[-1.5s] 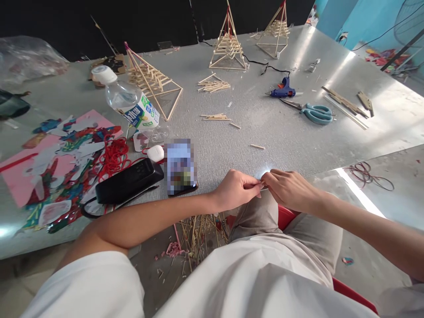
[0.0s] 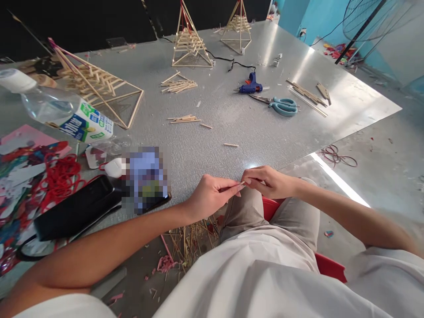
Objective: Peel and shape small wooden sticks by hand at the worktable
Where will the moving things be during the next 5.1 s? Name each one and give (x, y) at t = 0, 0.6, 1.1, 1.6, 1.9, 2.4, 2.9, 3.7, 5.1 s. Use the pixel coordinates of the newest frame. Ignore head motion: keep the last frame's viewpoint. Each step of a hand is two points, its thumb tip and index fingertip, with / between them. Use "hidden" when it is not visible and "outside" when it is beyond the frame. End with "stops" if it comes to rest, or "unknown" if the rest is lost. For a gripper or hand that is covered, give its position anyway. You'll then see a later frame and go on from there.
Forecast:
left hand: (244, 187)/(240, 197) (248, 192)/(244, 194) (246, 190)/(240, 200) (246, 193)/(237, 205) (245, 192)/(239, 203) (245, 193)/(244, 197) (241, 192)/(243, 192) (238, 189)/(242, 193) (243, 192)/(247, 192)
right hand: (246, 181)/(251, 190) (246, 184)/(252, 194) (248, 190)/(250, 195) (250, 190)/(250, 197) (250, 188)/(250, 194) (246, 189)/(251, 199) (248, 192)/(251, 198) (245, 191)/(244, 196) (248, 190)/(250, 198)

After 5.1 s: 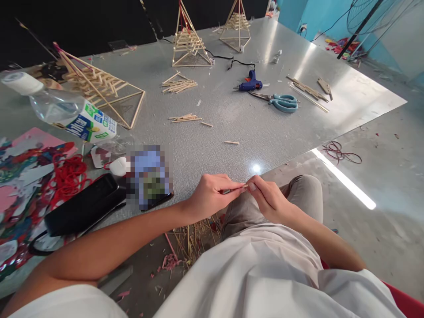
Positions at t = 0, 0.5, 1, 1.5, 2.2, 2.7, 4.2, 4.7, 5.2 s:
short thin wooden stick: (244, 186) (243, 190) (242, 190) (244, 191) (246, 198) (247, 203) (244, 197) (243, 183) (241, 182)
left hand: (243, 188)/(247, 188) (243, 191)/(246, 195) (243, 191)/(246, 196) (245, 193)/(245, 194) (245, 198)/(248, 201) (246, 204)/(249, 207) (248, 201)/(254, 199) (246, 188)/(250, 188) (246, 184)/(245, 189)
right hand: (248, 186)/(251, 194) (247, 191)/(248, 198) (245, 190)/(248, 199) (247, 190)/(246, 200) (252, 201)/(251, 207) (251, 202)/(254, 212) (232, 209)/(243, 217) (208, 217)/(210, 217) (216, 203)/(219, 210)

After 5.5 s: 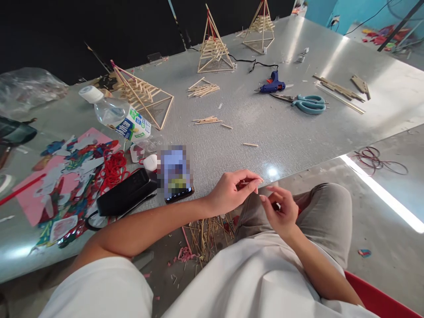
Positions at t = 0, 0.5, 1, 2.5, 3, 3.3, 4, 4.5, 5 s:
short thin wooden stick: (257, 182) (264, 194) (267, 196) (272, 203) (271, 202) (272, 205) (270, 209) (265, 195) (265, 190)
left hand: (261, 183)/(262, 185) (266, 192)/(267, 184) (265, 197)/(270, 193) (264, 202)/(274, 206) (264, 200)/(272, 206) (265, 204)/(272, 211) (266, 206)/(272, 203) (265, 201)/(274, 188) (267, 198)/(273, 192)
right hand: (260, 196)/(261, 188) (264, 194)/(266, 196) (266, 199)/(268, 198) (272, 201)/(271, 203) (272, 200)/(271, 203) (271, 206)/(271, 208) (270, 206)/(274, 211) (273, 195)/(268, 195) (272, 190)/(268, 190)

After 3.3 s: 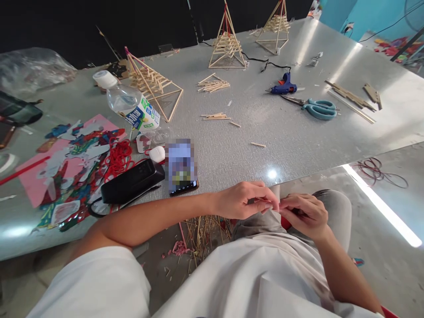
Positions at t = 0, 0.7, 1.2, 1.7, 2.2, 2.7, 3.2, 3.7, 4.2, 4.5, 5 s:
short thin wooden stick: (276, 207) (275, 211) (271, 197) (271, 191) (271, 198) (271, 199) (271, 198) (268, 196) (261, 199) stops
left hand: (270, 205)/(276, 212) (272, 207)/(278, 204) (270, 202)/(280, 189) (272, 199)/(278, 193) (273, 200)/(275, 204) (275, 208)/(273, 209) (275, 206)/(274, 204) (274, 201)/(267, 206) (272, 203)/(264, 209) (271, 204)/(263, 211) (271, 203)/(260, 212)
right hand: (276, 207)/(276, 210) (274, 208)/(278, 212) (278, 196)/(274, 196) (277, 191)/(274, 191) (276, 194)/(274, 197) (276, 197)/(272, 201) (275, 197)/(269, 198) (274, 198)/(259, 198) (274, 199)/(262, 205) (271, 199)/(262, 207) (273, 202)/(259, 203)

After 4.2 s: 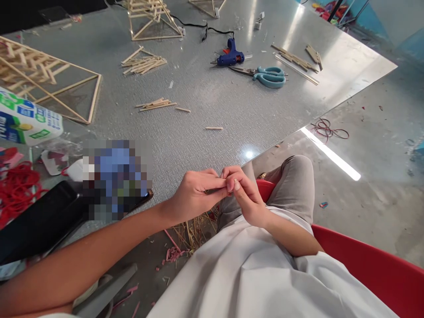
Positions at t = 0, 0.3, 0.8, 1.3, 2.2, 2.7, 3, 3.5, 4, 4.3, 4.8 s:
short thin wooden stick: (225, 187) (225, 187) (224, 187) (236, 184) (236, 185) (229, 189) (227, 186) (226, 184) (227, 187) (225, 193) (228, 193)
left hand: (236, 189)/(232, 196) (236, 189)/(231, 198) (235, 189)/(227, 201) (233, 189)/(227, 208) (233, 188)/(233, 197) (228, 189)/(214, 203) (228, 187)/(213, 203) (225, 187)/(214, 200) (229, 191)/(214, 202) (227, 196)/(211, 206) (227, 197)/(209, 205)
right hand: (235, 184)/(228, 193) (234, 185)/(228, 195) (236, 187)/(224, 192) (242, 184)/(234, 184) (239, 190)/(235, 187) (231, 190)/(222, 191) (229, 189)/(221, 189) (229, 186)/(222, 187) (233, 185)/(223, 192) (230, 190)/(225, 195) (228, 191)/(227, 196)

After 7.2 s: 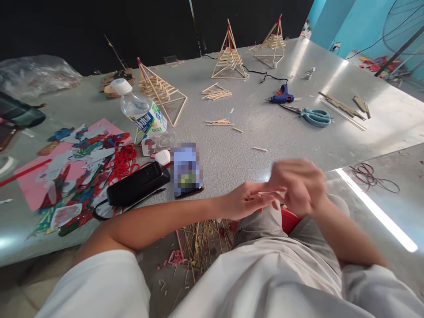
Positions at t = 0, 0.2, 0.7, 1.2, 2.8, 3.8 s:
short thin wooden stick: (273, 193) (269, 206) (268, 196) hidden (267, 173) (265, 173)
left hand: (279, 197)/(290, 190) (281, 213)/(263, 227) (274, 205)/(253, 215) (277, 207)/(251, 213) (273, 177)/(272, 178) (273, 176)/(268, 191)
right hand: (308, 209)/(277, 212) (235, 140)/(232, 160) (199, 177)/(194, 172) (202, 165)/(200, 156) (347, 242)/(320, 275) (268, 173)/(262, 171)

